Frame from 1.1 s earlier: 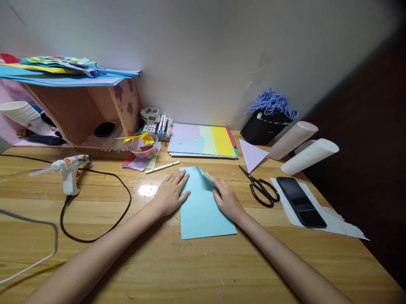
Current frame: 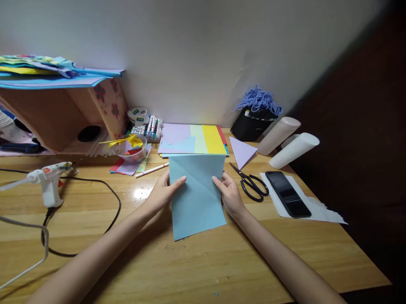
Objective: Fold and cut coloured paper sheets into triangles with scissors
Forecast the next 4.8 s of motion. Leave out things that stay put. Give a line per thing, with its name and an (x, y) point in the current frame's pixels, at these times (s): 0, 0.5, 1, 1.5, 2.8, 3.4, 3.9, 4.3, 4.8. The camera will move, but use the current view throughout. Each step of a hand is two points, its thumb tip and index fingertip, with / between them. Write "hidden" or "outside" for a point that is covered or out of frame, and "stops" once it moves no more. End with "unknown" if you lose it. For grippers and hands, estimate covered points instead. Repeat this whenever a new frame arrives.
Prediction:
light blue paper sheet: (197, 193) (198, 167) (198, 166) (198, 170) (193, 192) (200, 176) (197, 180) (202, 194) (196, 201)
left hand: (185, 176)/(185, 166) (189, 164)/(186, 158) (190, 164)/(188, 155) (190, 162)/(189, 158) (176, 152)/(177, 160) (190, 162)/(189, 159) (186, 161)/(183, 157) (186, 192)/(187, 173) (186, 194)/(188, 177)
right hand: (215, 176)/(211, 172) (223, 155)/(219, 153) (237, 141)/(223, 148) (221, 144)/(221, 149) (212, 148)/(211, 151) (224, 139)/(216, 140) (213, 149)/(209, 149) (210, 171)/(209, 175) (212, 191)/(196, 177)

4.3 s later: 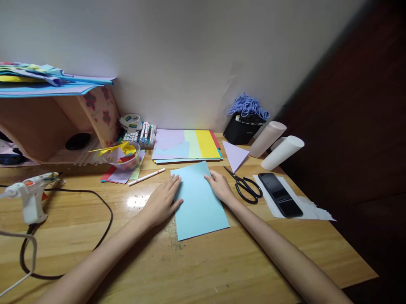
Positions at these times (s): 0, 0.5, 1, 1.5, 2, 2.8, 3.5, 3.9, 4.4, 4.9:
light blue paper sheet: (198, 199) (192, 207) (190, 206) (189, 207) (188, 207) (190, 209) (190, 210) (190, 211) (192, 209) (195, 208)
left hand: (181, 199)/(182, 179) (182, 200)/(183, 183) (180, 202)/(180, 185) (177, 200)/(180, 177) (179, 199)/(181, 178) (188, 194)/(183, 176) stops
right hand: (205, 175)/(204, 180) (207, 196)/(191, 182) (204, 201)/(188, 190) (203, 202)/(188, 193) (202, 202)/(188, 193) (201, 202)/(188, 193) (194, 207)/(189, 191) (184, 199)/(184, 184) (199, 201)/(195, 187) (219, 212)/(212, 201)

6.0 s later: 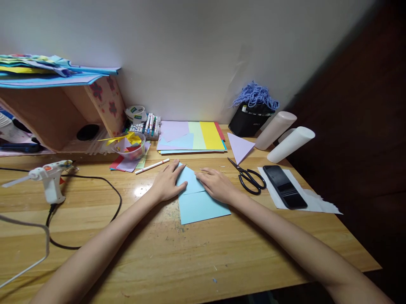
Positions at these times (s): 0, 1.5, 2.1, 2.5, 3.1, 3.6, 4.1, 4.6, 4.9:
light blue paper sheet: (197, 196) (198, 195) (201, 197) (204, 189) (194, 140) (197, 136) (206, 146) (204, 146) (203, 146)
black scissors: (247, 176) (247, 176) (247, 176) (244, 175) (234, 180) (219, 187) (223, 189) (220, 189) (219, 189)
left hand: (187, 183)/(185, 165) (186, 182)/(181, 161) (192, 182)/(191, 167) (190, 184)/(186, 178) (183, 152)/(179, 153) (187, 148)/(183, 151) (196, 156)/(191, 159) (195, 156)/(189, 158) (195, 156)/(187, 159)
right hand: (202, 182)/(196, 177) (223, 189)/(219, 193) (234, 192)/(228, 193) (247, 177)/(249, 174) unknown

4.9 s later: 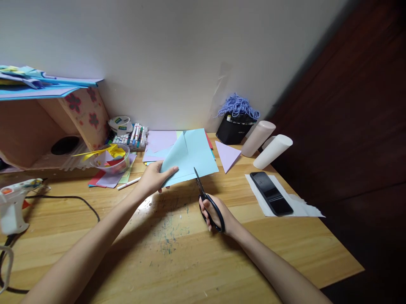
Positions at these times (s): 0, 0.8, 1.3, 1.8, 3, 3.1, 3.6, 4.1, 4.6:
light blue paper sheet: (188, 158) (191, 164) (189, 163) (181, 158) (176, 171) (178, 172) (177, 172) (178, 176) (178, 179)
black scissors: (206, 203) (205, 205) (203, 204) (194, 190) (193, 192) stops
left hand: (180, 169)/(173, 172) (182, 174)/(174, 177) (181, 173)/(172, 177) (175, 168)/(167, 172) (169, 161)/(162, 172) (171, 163)/(163, 173) (173, 162)/(164, 172) (177, 165)/(169, 175) (179, 167)/(171, 177)
right hand: (202, 199)/(200, 207) (207, 200)/(198, 211) (198, 198)/(196, 209) (186, 185)/(189, 196) (190, 185)/(186, 200) (192, 184)/(187, 200) (187, 187)/(188, 199) stops

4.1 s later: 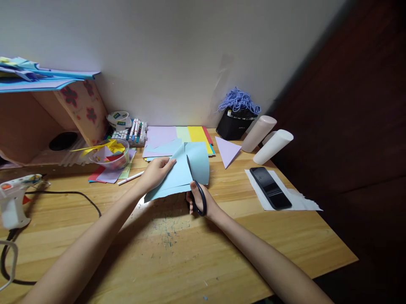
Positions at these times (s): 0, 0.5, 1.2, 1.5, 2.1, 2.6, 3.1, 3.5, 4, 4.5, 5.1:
light blue paper sheet: (178, 171) (178, 174) (174, 181) (174, 189) (174, 192) (175, 196) (176, 197) (172, 195) (194, 182) (186, 166) (159, 145)
black scissors: (195, 187) (196, 187) (195, 188) (193, 193) (191, 192) (192, 191) (193, 190) (198, 181) (219, 167) (216, 175) (199, 199)
left hand: (177, 160)/(169, 171) (179, 162)/(171, 172) (177, 160)/(173, 171) (177, 160)/(171, 173) (178, 161)/(172, 173) (182, 163)/(178, 176) (185, 165)/(178, 178) (174, 160)/(170, 173) (196, 196)/(198, 193) (197, 187)/(194, 186) (180, 162)/(177, 167)
right hand: (191, 182)/(188, 195) (189, 182)/(187, 194) (188, 185)/(187, 197) (190, 188)/(181, 206) (183, 191)/(179, 201) (186, 190)/(179, 199) (186, 188)/(181, 197) (186, 184)/(192, 191) (207, 171)/(210, 172) (200, 181)/(205, 182) (204, 190)/(188, 206)

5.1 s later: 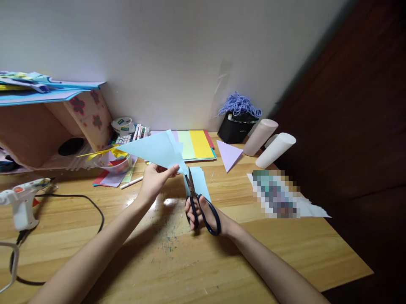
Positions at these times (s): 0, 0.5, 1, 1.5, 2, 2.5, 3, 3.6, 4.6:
light blue paper sheet: (160, 149) (163, 151) (163, 152) (163, 153) (166, 157) (170, 159) (169, 160) (171, 161) (176, 165)
left hand: (180, 167)/(177, 171) (182, 170)/(179, 173) (182, 170)/(178, 174) (183, 171)/(179, 174) (185, 173)/(182, 174) (188, 176)/(184, 176) (181, 169)/(178, 175) (184, 171)/(180, 178) (190, 176)/(187, 181)
right hand: (203, 195)/(187, 211) (200, 200)/(187, 213) (195, 204)/(191, 214) (191, 204)/(191, 212) (189, 202)/(189, 210) (189, 199)/(188, 210) (191, 200)/(189, 211) (189, 199)/(188, 210) (196, 194)/(190, 207)

